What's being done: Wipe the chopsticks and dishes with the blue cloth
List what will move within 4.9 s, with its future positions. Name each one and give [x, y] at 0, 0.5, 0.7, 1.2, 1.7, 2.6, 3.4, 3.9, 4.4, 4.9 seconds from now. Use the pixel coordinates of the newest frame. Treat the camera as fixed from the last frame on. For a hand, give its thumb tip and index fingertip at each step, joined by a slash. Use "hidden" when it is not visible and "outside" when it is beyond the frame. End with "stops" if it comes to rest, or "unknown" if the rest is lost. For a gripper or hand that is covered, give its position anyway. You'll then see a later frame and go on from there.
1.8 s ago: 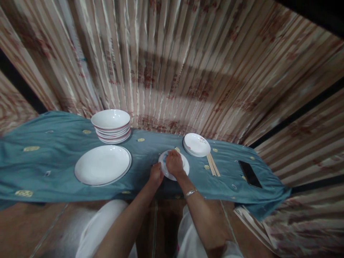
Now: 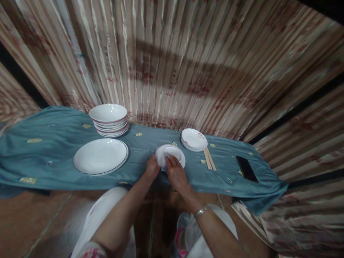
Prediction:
blue cloth: [167, 160] [156, 153] [157, 152] [158, 148] [165, 153] [180, 165] [189, 153] [183, 162] [181, 156] [169, 146]
left hand: [157, 153]/[159, 154] [154, 151]/[159, 153] [154, 151]/[159, 152] [153, 150]/[161, 150] [159, 155]/[159, 155] [166, 155]/[164, 154] [170, 162]/[176, 160] [165, 178]/[171, 171] [158, 169]/[156, 158] [157, 170]/[157, 158]
right hand: [170, 167]/[166, 158] [156, 160]/[153, 157] [154, 156]/[153, 155] [159, 148]/[159, 148] unknown

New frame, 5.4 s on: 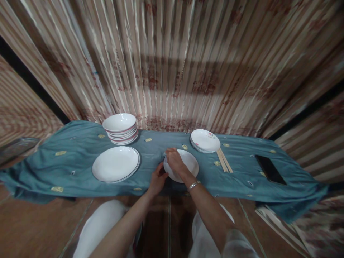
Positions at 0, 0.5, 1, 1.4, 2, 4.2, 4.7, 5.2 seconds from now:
white plate: [181, 166] [182, 165] [181, 165] [182, 165] [181, 164] [206, 137] stops
blue cloth: [166, 154] [162, 169] [178, 183] [197, 178] [203, 178] [215, 152] [190, 160] [144, 178]
left hand: [168, 174]/[166, 163] [159, 165]/[159, 161] [166, 169]/[163, 163] [169, 171]/[167, 163] [169, 169]/[166, 162] [196, 139]/[191, 134] [175, 151]/[169, 142] unknown
right hand: [168, 155]/[166, 158] [165, 170]/[159, 172] [180, 185]/[173, 187] [198, 180]/[192, 178] [197, 167]/[197, 174] [216, 147]/[215, 152] [190, 153]/[190, 157] [141, 173]/[140, 157]

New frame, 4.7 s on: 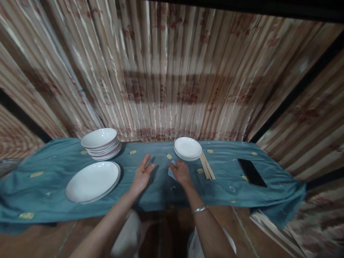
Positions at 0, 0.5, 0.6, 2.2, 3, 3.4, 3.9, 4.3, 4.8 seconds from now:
white plate: [93, 181] [93, 181] [92, 183] [136, 175] [158, 175] stops
blue cloth: [172, 171] [124, 195] [120, 197] hidden hidden [168, 171] [164, 164] [151, 164] [145, 177]
right hand: [172, 164]/[173, 167] [121, 190]/[121, 172] [117, 191]/[119, 172] unknown

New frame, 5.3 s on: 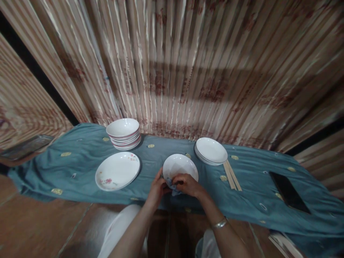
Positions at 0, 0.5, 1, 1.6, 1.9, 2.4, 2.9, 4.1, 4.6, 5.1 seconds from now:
blue cloth: [174, 186] [185, 186] [188, 176] [183, 168] [176, 170] [173, 179] [187, 186] [191, 166] [184, 157] [172, 156]
left hand: [168, 180]/[164, 167] [170, 180]/[163, 166] [171, 180]/[164, 166] [171, 180]/[164, 166] [171, 181]/[165, 167] [172, 180]/[165, 166] [173, 182]/[166, 165] [176, 181]/[168, 165] stops
right hand: [176, 188]/[171, 187] [189, 185]/[184, 188] [192, 175]/[187, 177] [186, 173]/[179, 164] [181, 175]/[173, 166] [181, 186]/[170, 183] [192, 188]/[186, 187] [197, 167]/[192, 163] [188, 159]/[184, 154] [176, 161]/[171, 154]

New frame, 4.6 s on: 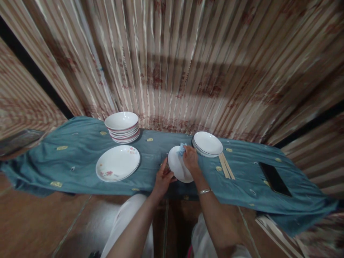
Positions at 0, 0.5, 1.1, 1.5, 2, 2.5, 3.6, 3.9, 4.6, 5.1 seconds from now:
blue cloth: [182, 150] [171, 148] [167, 153] [166, 159] [170, 168] [177, 178] [190, 168] [188, 163] [184, 151] [179, 149]
right hand: [186, 152]/[182, 147] [175, 153]/[170, 147] [171, 159]/[166, 153] [171, 163]/[166, 160] [172, 172]/[169, 170] [179, 180]/[175, 178] [192, 169]/[189, 166] [191, 163]/[187, 161] [185, 156]/[184, 149] [180, 153]/[179, 144]

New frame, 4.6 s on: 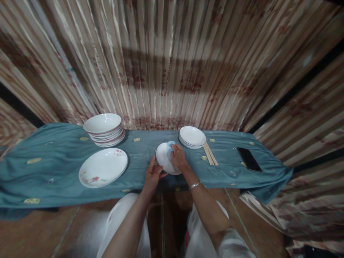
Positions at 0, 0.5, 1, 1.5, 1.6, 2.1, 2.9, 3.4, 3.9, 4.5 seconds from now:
blue cloth: [171, 147] [166, 146] [159, 150] [156, 156] [157, 158] [165, 171] [179, 178] [184, 174] [183, 161] [183, 153]
right hand: [172, 152]/[171, 145] [167, 150]/[166, 141] [162, 152]/[157, 145] [160, 159]/[154, 157] [160, 161]/[154, 159] [166, 171]/[162, 170] [180, 178]/[174, 177] [185, 173]/[179, 173] [186, 163]/[180, 161] [187, 155]/[183, 153]

